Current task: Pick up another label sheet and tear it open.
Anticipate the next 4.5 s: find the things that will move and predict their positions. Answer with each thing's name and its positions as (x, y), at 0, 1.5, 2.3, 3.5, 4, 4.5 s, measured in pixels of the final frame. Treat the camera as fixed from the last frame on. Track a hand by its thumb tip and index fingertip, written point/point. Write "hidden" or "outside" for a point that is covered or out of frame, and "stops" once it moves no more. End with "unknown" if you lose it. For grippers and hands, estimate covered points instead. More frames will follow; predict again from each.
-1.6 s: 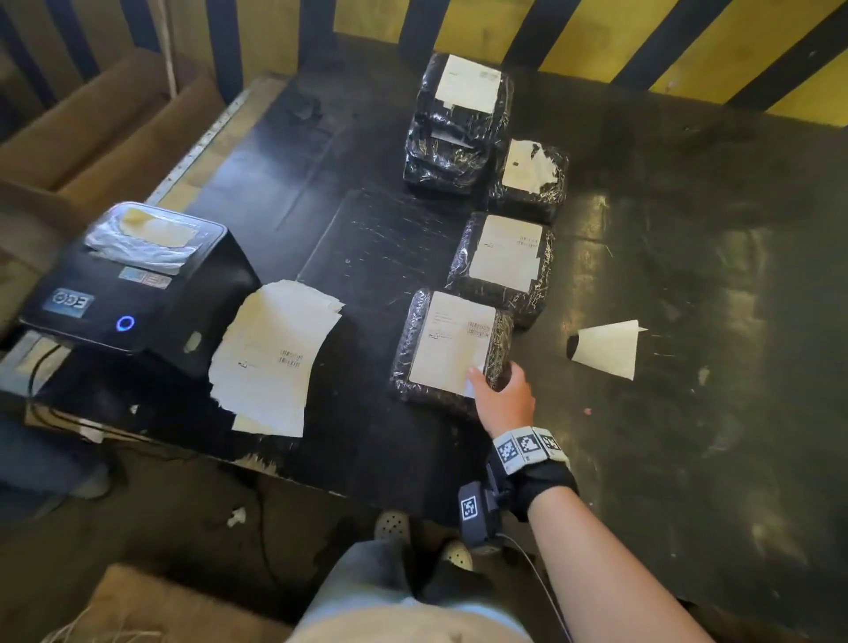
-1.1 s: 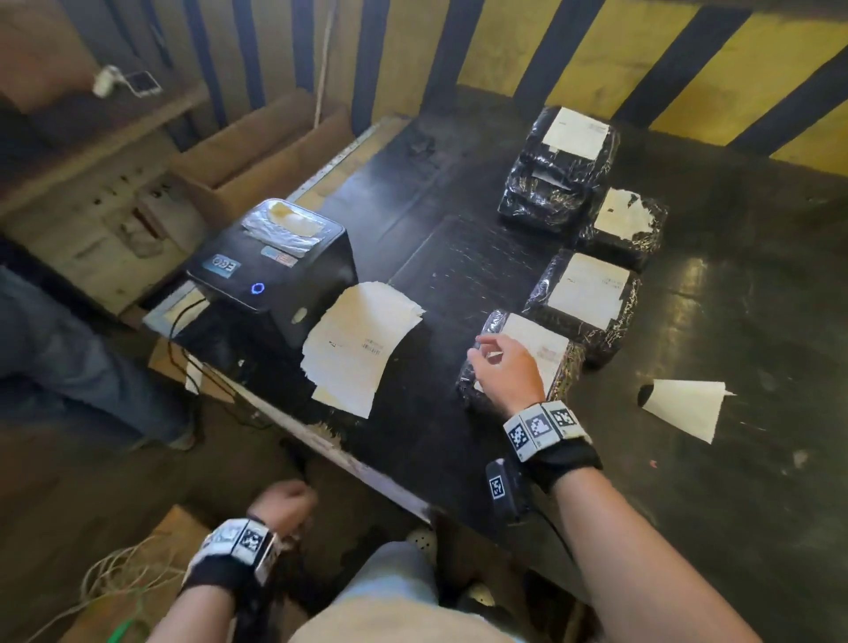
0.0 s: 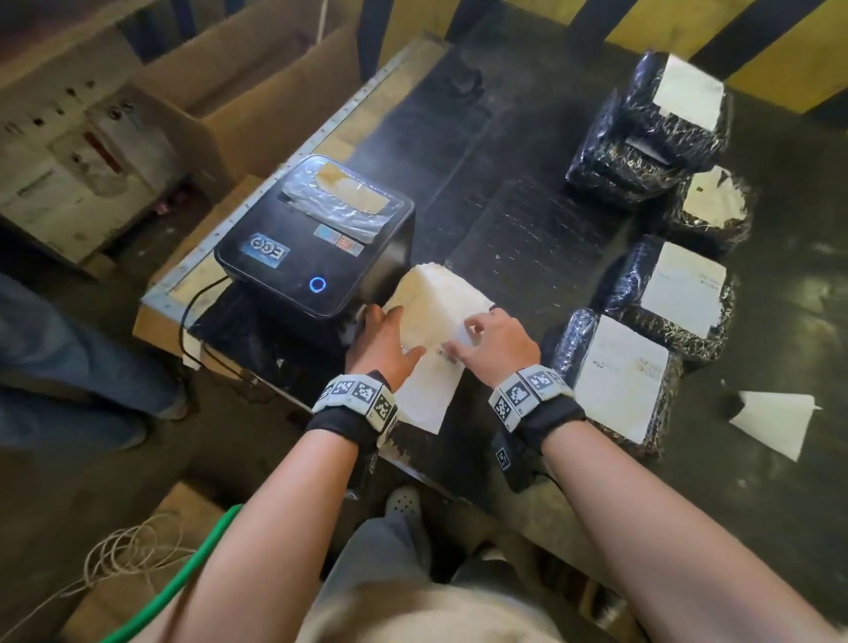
white shipping label: (424, 355) (438, 325) (687, 352) (721, 378) (752, 371) (764, 357)
left hand: (421, 346)/(402, 310) (422, 329)/(408, 307) (672, 321)/(639, 268) (735, 401)/(741, 350) (757, 391)/(753, 347) (750, 368)/(753, 330)
right hand: (445, 341)/(465, 326) (475, 296)/(477, 301) (717, 372)/(723, 355) (768, 369)/(732, 355) (767, 365)/(739, 348) (784, 360)/(743, 349)

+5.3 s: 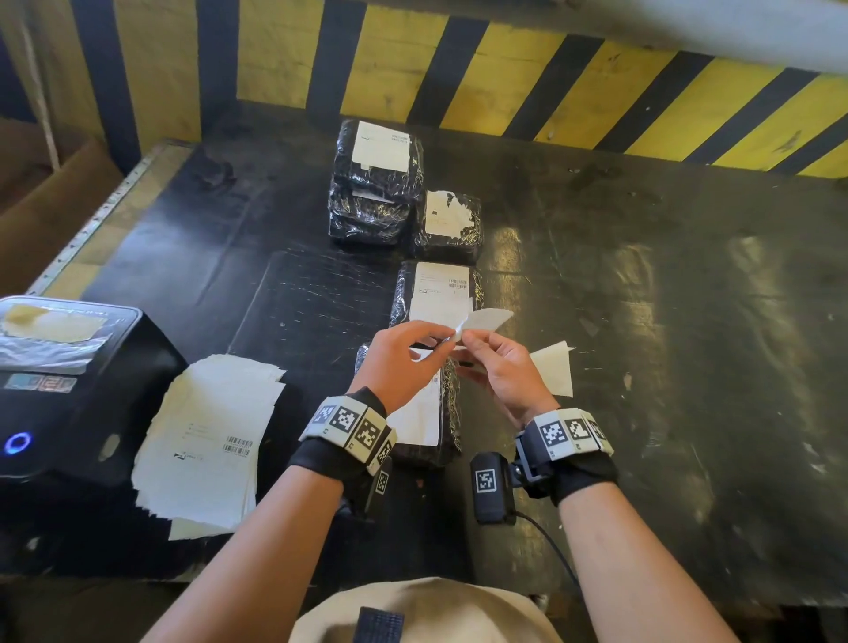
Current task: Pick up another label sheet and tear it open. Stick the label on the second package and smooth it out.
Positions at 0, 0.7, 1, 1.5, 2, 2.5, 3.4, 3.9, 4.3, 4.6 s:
white shipping label: (466, 331) (469, 350) (462, 353) (447, 360) (450, 339) (445, 341) (461, 348) (465, 322) (464, 308) (451, 328)
white label backing paper: hidden hidden hidden hidden (477, 332) (463, 341) (532, 380) (543, 370) (574, 397) (575, 402)
left hand: (448, 342)/(452, 328) (447, 339)/(450, 326) (451, 340)/(451, 332) (438, 325)/(440, 324) (430, 318)/(432, 319) (422, 328)/(427, 332) (416, 313)/(418, 328) (422, 297)/(423, 307) (428, 301)/(426, 307) (434, 311)/(429, 315)
right hand: (463, 336)/(452, 339) (463, 340)/(452, 340) (460, 338)/(451, 343) (460, 337)/(450, 341) (467, 335)/(467, 343) (478, 347)/(473, 336) (574, 377)/(568, 369) (591, 380)/(586, 371) (579, 387)/(570, 379) (568, 376)/(559, 371)

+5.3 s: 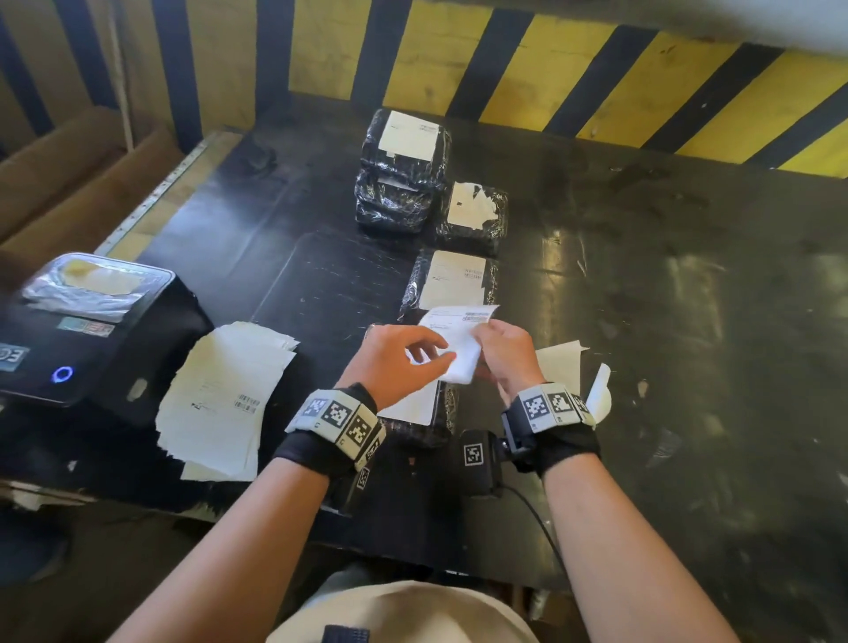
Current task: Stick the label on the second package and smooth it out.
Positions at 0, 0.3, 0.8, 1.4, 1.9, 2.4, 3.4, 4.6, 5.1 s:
white shipping label: (453, 339) (430, 348) (401, 370) (410, 366) (405, 371) stops
left hand: (449, 352)/(445, 346) (387, 339)/(385, 334) (372, 355)/(370, 355) (381, 348)/(380, 350) (376, 352)/(374, 355) (378, 352)/(376, 356) (378, 355)/(376, 360) (376, 363)/(366, 363) (372, 380)/(364, 367)
right hand: (475, 331)/(464, 340) (456, 334)/(444, 343) (428, 362)/(418, 365) (435, 350)/(444, 347) (434, 350)/(438, 353) (442, 349)/(439, 354) (440, 352)/(443, 357) (412, 352)/(414, 328) (405, 394)/(436, 353)

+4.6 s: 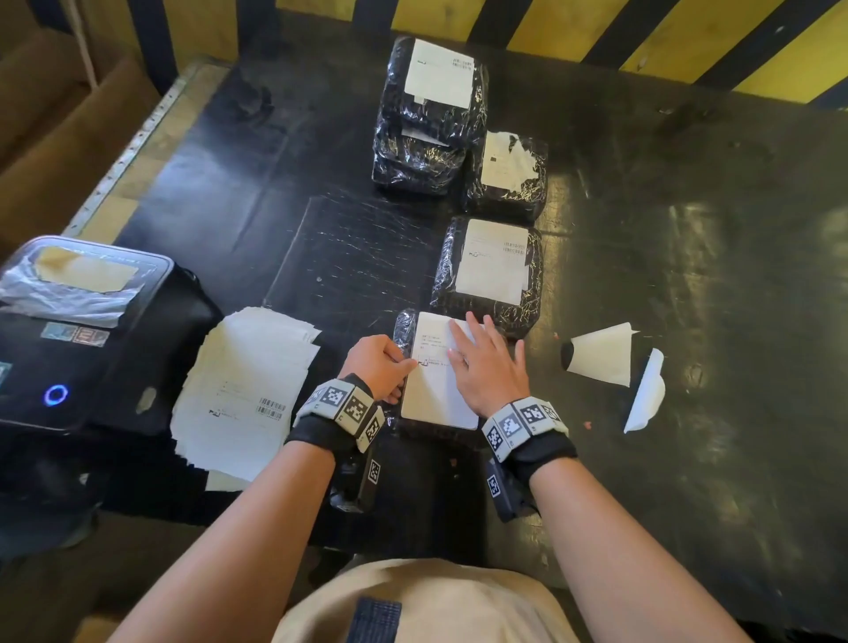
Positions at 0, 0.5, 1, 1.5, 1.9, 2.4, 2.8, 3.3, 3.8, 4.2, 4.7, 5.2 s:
left hand: (413, 359)/(401, 359) (410, 379)/(399, 364) (434, 325)/(399, 311) (444, 326)/(404, 315) (429, 315)/(411, 319) (427, 327)/(406, 317) (438, 344)/(399, 314) (435, 353)/(402, 311) (431, 367)/(398, 334) (424, 364)/(396, 345) (424, 368)/(399, 343) (444, 379)/(399, 342)
right hand: (453, 347)/(452, 317) (448, 396)/(479, 347) (468, 328)/(506, 327) (469, 325)/(501, 328) (480, 323)/(501, 330) (471, 331)/(494, 331) (461, 344)/(506, 337) (458, 356)/(498, 327) (459, 373)/(501, 347) (473, 369)/(497, 348) (471, 372)/(501, 351) (466, 385)/(500, 367)

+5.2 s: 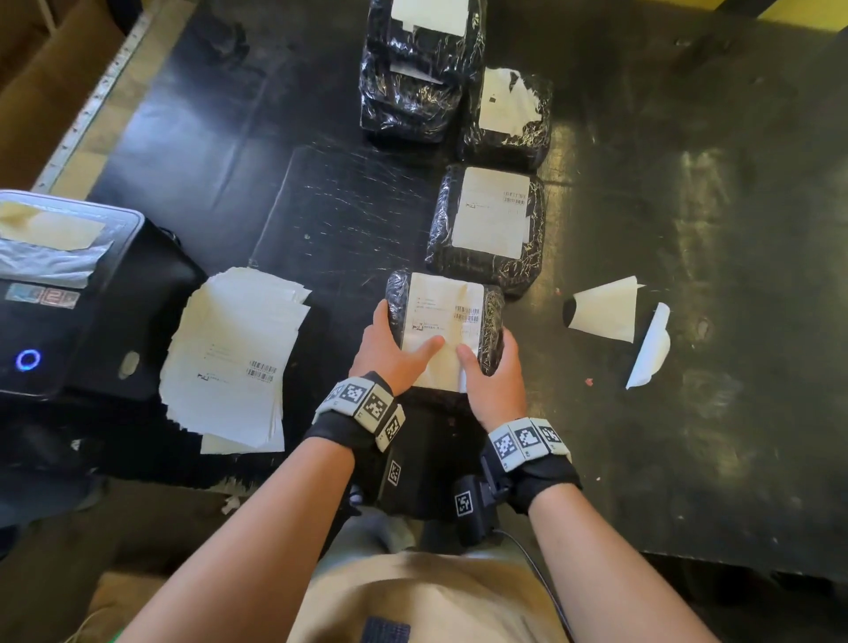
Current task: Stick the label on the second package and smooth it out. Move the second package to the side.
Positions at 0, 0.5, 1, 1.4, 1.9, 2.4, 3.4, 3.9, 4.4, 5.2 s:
black plastic-wrapped package: (444, 335) (442, 338) (441, 338) (440, 340) (444, 337) hidden hidden (495, 198) stops
white shipping label: (443, 331) (440, 334) (440, 334) (440, 334) (443, 331) hidden hidden (502, 183) stops
left hand: (440, 338)/(393, 300) (421, 366)/(385, 315) (419, 371)/(388, 317) (400, 374)/(379, 332) (363, 407)/(366, 390) unknown
right hand: (463, 343)/(499, 325) (455, 373)/(502, 338) (450, 378)/(502, 340) (469, 364)/(510, 344) (464, 370)/(502, 353) unknown

